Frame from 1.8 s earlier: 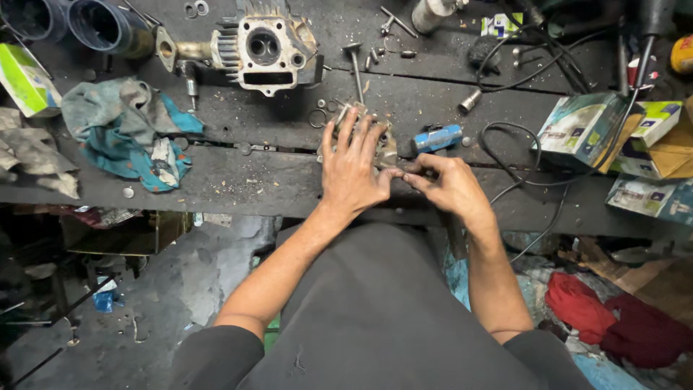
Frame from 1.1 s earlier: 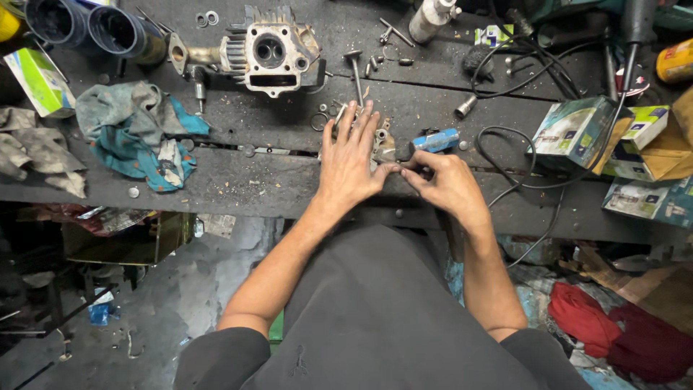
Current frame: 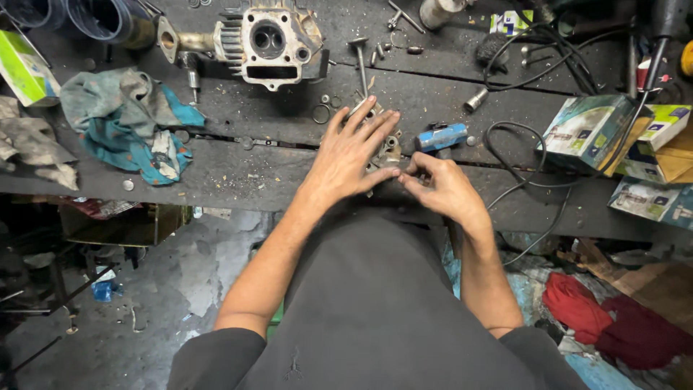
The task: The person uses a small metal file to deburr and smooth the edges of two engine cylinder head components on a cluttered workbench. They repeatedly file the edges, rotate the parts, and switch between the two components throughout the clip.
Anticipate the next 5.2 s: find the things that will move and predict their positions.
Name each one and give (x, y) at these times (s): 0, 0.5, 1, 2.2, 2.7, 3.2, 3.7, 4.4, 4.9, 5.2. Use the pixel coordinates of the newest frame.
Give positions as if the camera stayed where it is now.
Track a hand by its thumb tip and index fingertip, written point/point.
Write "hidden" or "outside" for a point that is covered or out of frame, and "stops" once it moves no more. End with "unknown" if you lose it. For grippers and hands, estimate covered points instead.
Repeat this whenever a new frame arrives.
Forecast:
small metal file: (402, 165) (403, 176) (400, 179) hidden hidden hidden (392, 172) (386, 173) (396, 170) (401, 155)
left hand: (394, 174)/(394, 115) (393, 178)/(394, 123) (395, 176)/(383, 115) (391, 194)/(386, 112) (388, 190)/(385, 112) (383, 185)/(335, 121) (361, 202)/(359, 114) stops
right hand: (401, 180)/(411, 175) (397, 182)/(406, 176) (392, 187)/(401, 179) (410, 168)/(413, 167) (413, 157)/(418, 156) (435, 154)/(438, 143) (390, 174)/(396, 166) (398, 174)/(402, 167) (403, 171)/(409, 162) (407, 160)/(413, 152)

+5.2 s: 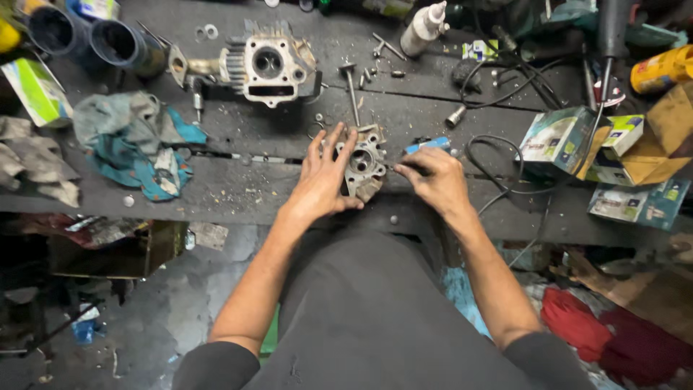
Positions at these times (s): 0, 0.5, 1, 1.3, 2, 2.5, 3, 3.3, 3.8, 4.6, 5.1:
bare aluminium cylinder head: (361, 164) (359, 165) (361, 165) (358, 156) (356, 160) (353, 166) (353, 163) (358, 153) (360, 148) stops
small metal file: (392, 166) (385, 164) (389, 168) (392, 170) (398, 175) (380, 166) (387, 141) (383, 162) (401, 162) stops
left hand: (357, 211)/(353, 130) (357, 211)/(356, 133) (357, 211)/(355, 134) (399, 187)/(364, 126) (394, 179)/(363, 128) (369, 209)/(315, 147) (361, 206)/(320, 136) (370, 191)/(351, 129) (397, 154)/(375, 123) (399, 156)/(382, 125) (403, 160)/(383, 125)
right hand: (398, 171)/(403, 163) (396, 169)/(403, 160) (418, 162)/(422, 155) (396, 182)/(404, 174) (397, 184)/(416, 179) (395, 167)/(390, 156) (393, 144)/(389, 134) (395, 165)/(401, 152) (402, 162)/(420, 154) (399, 164)/(417, 155) (406, 166)/(426, 164)

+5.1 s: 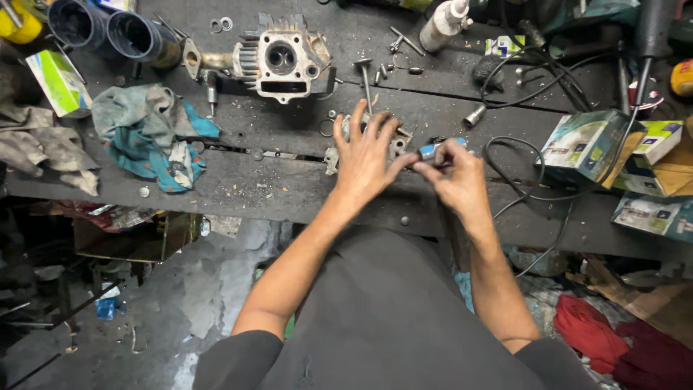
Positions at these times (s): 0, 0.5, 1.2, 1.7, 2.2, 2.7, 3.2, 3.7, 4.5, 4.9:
bare aluminium cylinder head: (371, 145) (373, 143) (372, 145) (375, 148) (366, 135) stops
small metal file: (412, 164) (416, 165) (415, 157) (404, 162) (393, 167) stops
left hand: (415, 158)/(395, 122) (417, 158)/(400, 125) (413, 169)/(406, 128) (392, 187)/(360, 124) (343, 181)/(379, 120) (388, 170)/(377, 122) (391, 170)/(378, 131) stops
right hand: (418, 165)/(438, 164) (420, 166)/(439, 175) (421, 165)/(437, 169) (430, 152)/(439, 143) (401, 173)/(404, 163) (392, 177)/(397, 169) (391, 177)/(397, 169) (393, 174)/(398, 166) (395, 171)/(401, 165) (390, 174)/(395, 168)

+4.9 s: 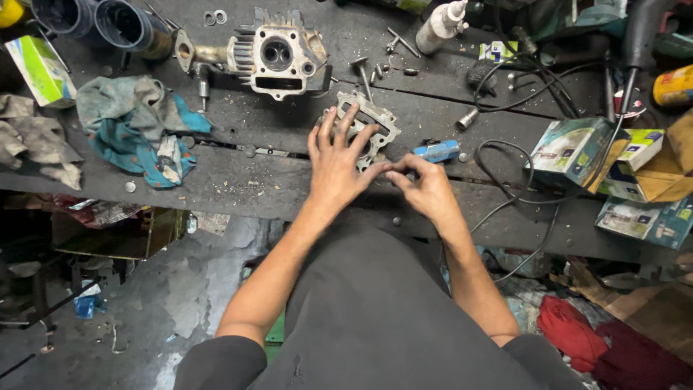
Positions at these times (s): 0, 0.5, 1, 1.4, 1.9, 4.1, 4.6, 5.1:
bare aluminium cylinder head: (363, 133) (363, 135) (364, 135) (363, 135) (363, 132) (342, 60) (351, 55) (375, 96)
left hand: (387, 166)/(374, 130) (392, 155)/(373, 130) (390, 163)/(374, 125) (386, 163)/(372, 126) (388, 157)/(374, 123) (378, 91)/(366, 49) (376, 87)/(369, 51) (399, 137)/(385, 90)

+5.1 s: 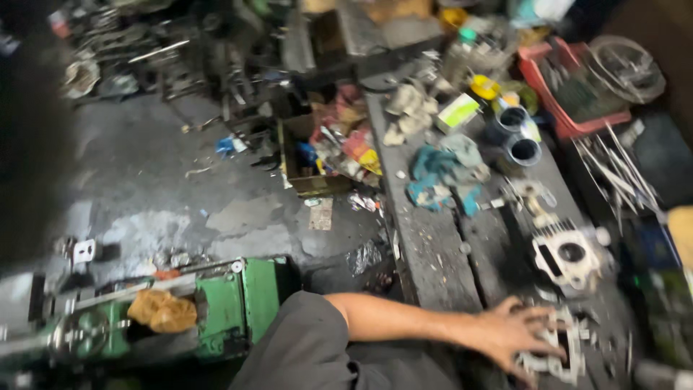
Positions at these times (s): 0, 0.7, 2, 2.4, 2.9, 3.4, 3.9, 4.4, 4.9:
bare aluminium cylinder head: (552, 344) (524, 307) (524, 316) (514, 314) stops
small metal file: hidden (505, 347) (520, 357) (538, 353) (503, 354) (505, 355) stops
left hand: (526, 381)/(564, 353) (514, 345)/(536, 315) (519, 348)/(530, 319) (480, 347)/(514, 289) (477, 319)/(527, 287) (477, 310)/(529, 282) stops
right hand: (524, 370)/(526, 370) (503, 351)/(509, 353) (514, 354)/(521, 357) (535, 359)/(550, 365) (509, 363)/(520, 365) (522, 362)/(532, 363) (522, 360)/(529, 361) (523, 362)/(532, 364) (520, 361)/(525, 362)

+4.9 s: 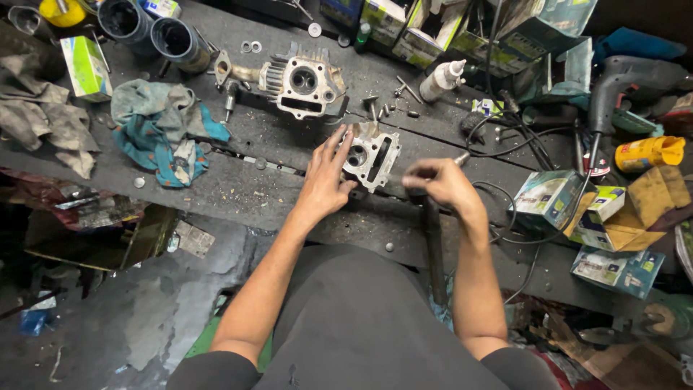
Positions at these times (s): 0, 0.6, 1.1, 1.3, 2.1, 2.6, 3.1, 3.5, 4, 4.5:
small metal file: (401, 180) (397, 181) (395, 182) (401, 179) hidden hidden (403, 172) (401, 169) (399, 166) (402, 177)
right hand: (406, 174)/(409, 168) (407, 172)/(409, 166) (404, 180)/(408, 176) (406, 177)/(410, 176) (408, 172)/(413, 171) (428, 160)/(434, 160) (404, 179)/(409, 172) (401, 180)/(406, 176) (402, 180)/(409, 175) (407, 176)/(411, 174)

